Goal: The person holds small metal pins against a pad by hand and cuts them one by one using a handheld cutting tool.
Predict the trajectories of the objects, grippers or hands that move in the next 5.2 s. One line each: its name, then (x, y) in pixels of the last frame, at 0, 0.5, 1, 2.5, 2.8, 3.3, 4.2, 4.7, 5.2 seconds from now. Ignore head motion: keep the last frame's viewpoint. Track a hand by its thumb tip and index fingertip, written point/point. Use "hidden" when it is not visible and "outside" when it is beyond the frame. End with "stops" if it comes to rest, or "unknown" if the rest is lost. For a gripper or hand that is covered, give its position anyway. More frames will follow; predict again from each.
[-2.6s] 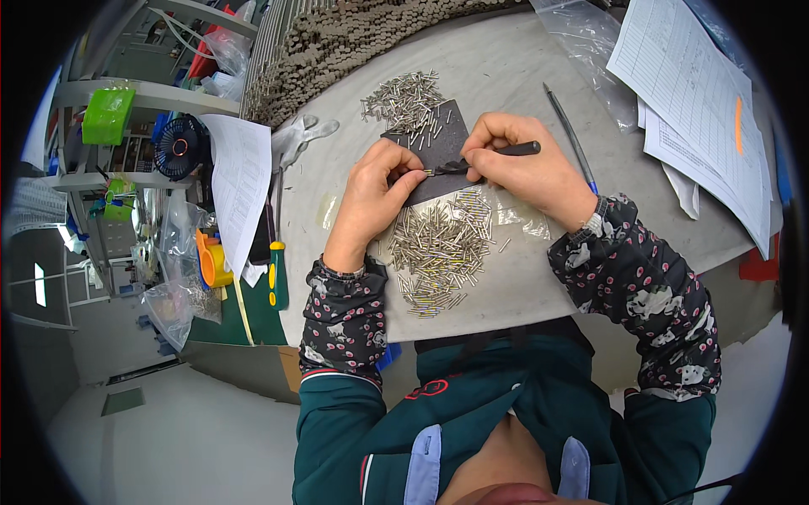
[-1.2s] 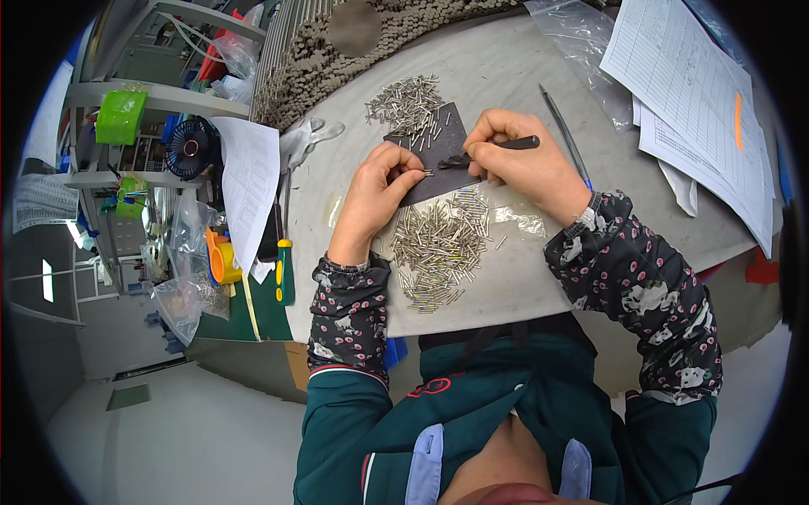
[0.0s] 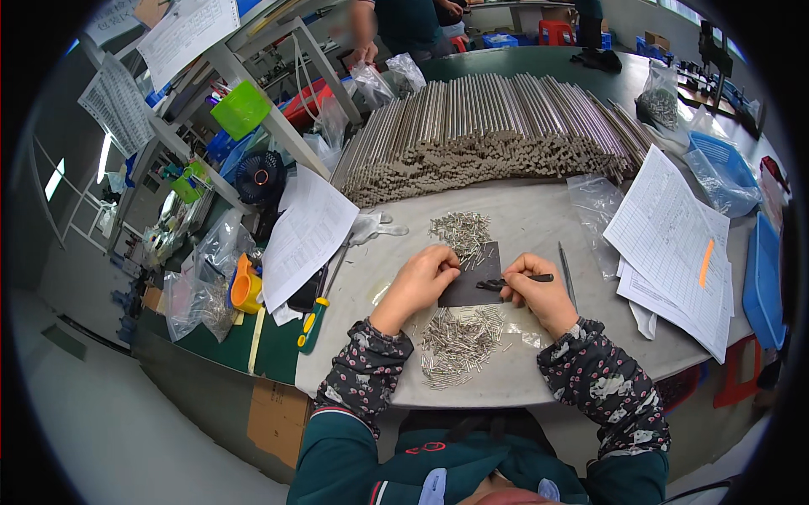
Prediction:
small bunch of metal pins: hidden hidden (462, 274) (478, 278) (476, 278) (486, 283) (489, 280) (487, 281) hidden
left hand: (455, 275)/(452, 269) (462, 270)/(462, 262) (457, 274)/(454, 268) (472, 281)/(473, 275) (468, 279)/(466, 273) (480, 281)/(478, 276) stops
right hand: (508, 275)/(506, 278) (507, 274)/(504, 277) (507, 272)/(505, 277) (519, 270)/(515, 275) (517, 272)/(515, 275) (519, 277)/(516, 280) stops

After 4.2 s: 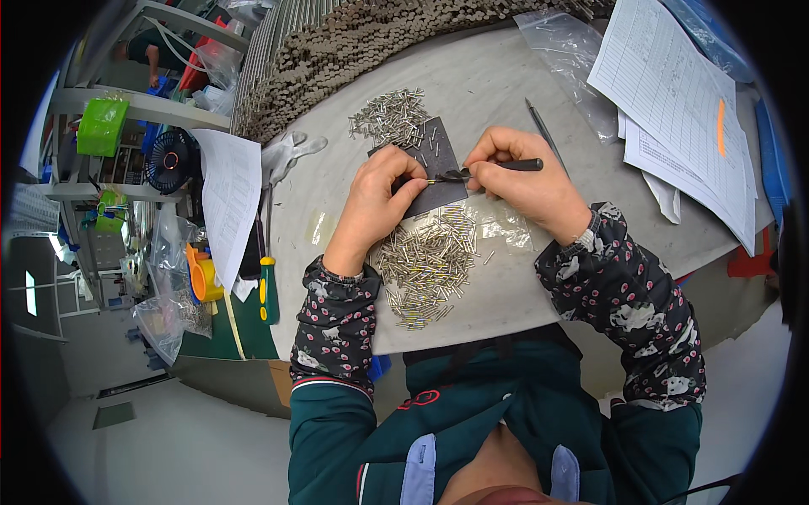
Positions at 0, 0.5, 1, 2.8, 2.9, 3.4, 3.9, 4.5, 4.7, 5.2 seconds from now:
black drill-bit cutting tool: (489, 170) (487, 174) (489, 172) (491, 170) (492, 170) (484, 176) (484, 171) (498, 159) (499, 157) (491, 164)
right hand: (479, 171)/(473, 173) (476, 178)/(475, 177) (478, 176)/(475, 177) (480, 166)/(475, 171) (480, 166)/(475, 172) (471, 174)/(467, 174) (472, 170)/(469, 171) (487, 155)/(483, 158) (487, 154)/(481, 155) (478, 161)/(475, 164)

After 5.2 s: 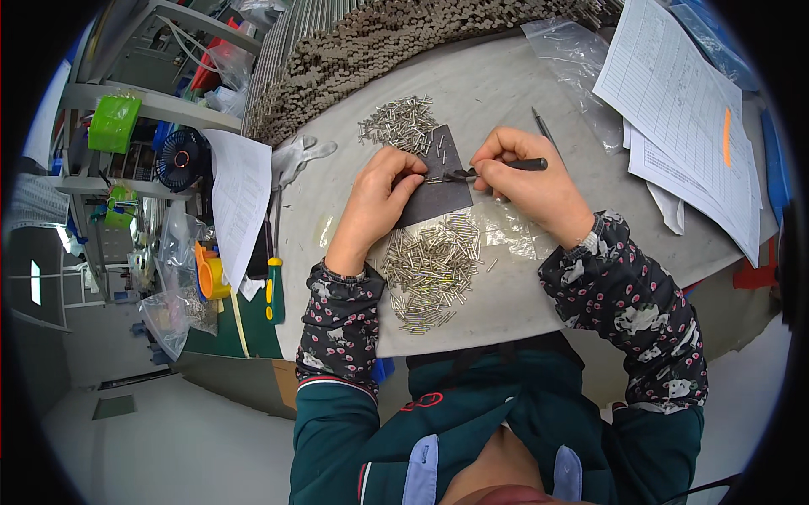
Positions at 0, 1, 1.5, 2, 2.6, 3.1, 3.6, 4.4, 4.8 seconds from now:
left hand: (419, 179)/(416, 170) (431, 181)/(428, 176) (432, 182)/(430, 175) (425, 186)/(423, 183) stops

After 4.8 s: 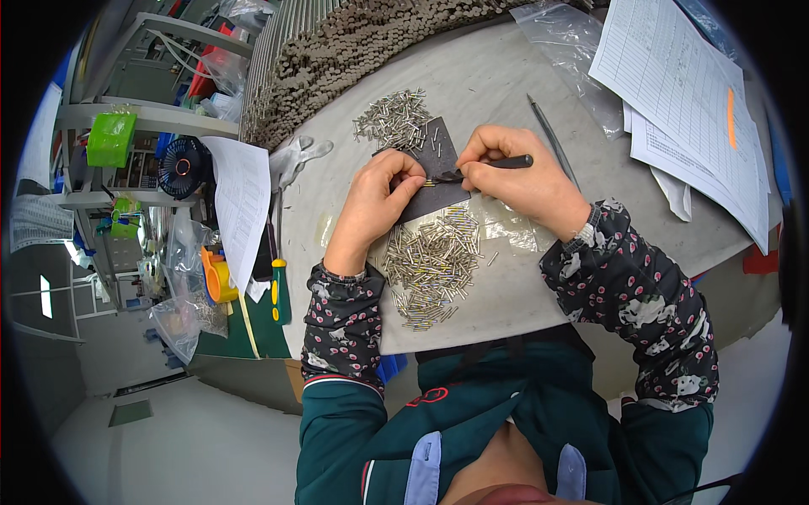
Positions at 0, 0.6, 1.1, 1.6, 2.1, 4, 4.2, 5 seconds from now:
left hand: (418, 180)/(416, 177) (416, 176)/(412, 174) (424, 178)/(418, 176) (418, 178)/(414, 177) (414, 177)/(411, 176) (399, 194)/(402, 183) (388, 187)/(389, 172) (387, 192)/(384, 182)

